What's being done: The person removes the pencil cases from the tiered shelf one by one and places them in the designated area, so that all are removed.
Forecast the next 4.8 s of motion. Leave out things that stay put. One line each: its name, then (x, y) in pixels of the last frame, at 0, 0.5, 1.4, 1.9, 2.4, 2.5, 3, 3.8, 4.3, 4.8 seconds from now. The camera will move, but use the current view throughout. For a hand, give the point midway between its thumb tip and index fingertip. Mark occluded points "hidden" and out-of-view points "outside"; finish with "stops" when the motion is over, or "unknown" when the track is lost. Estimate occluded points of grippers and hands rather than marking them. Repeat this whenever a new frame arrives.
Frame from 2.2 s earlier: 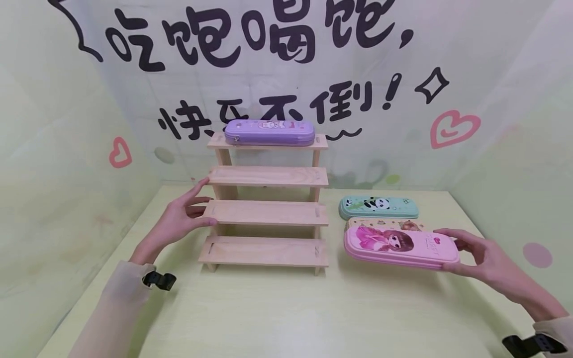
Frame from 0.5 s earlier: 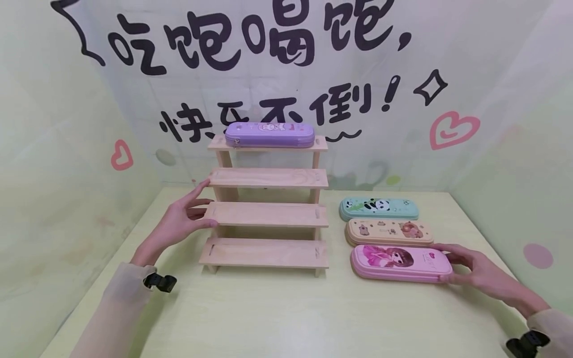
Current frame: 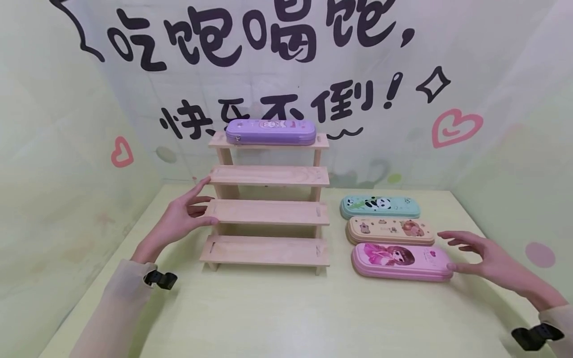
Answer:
purple pencil case: (271, 131) (271, 131) (271, 131) (271, 131) (271, 131) (271, 131) (271, 130) (275, 132) (286, 135) (292, 146)
right hand: (446, 251) (412, 224) (352, 174) (327, 143) (311, 129) (309, 130) (304, 129) (306, 132) (317, 137) (325, 146)

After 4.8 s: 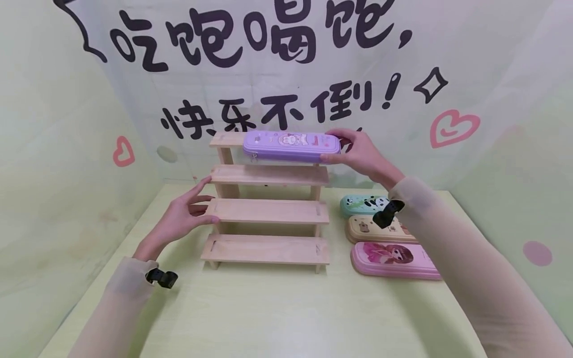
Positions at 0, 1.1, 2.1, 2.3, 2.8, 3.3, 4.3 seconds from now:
purple pencil case: (292, 146) (307, 179) (342, 220) (347, 226) (366, 242) (389, 264) (420, 295)
right hand: (324, 146) (342, 176) (381, 220) (386, 227) (407, 243) (433, 265) (465, 296)

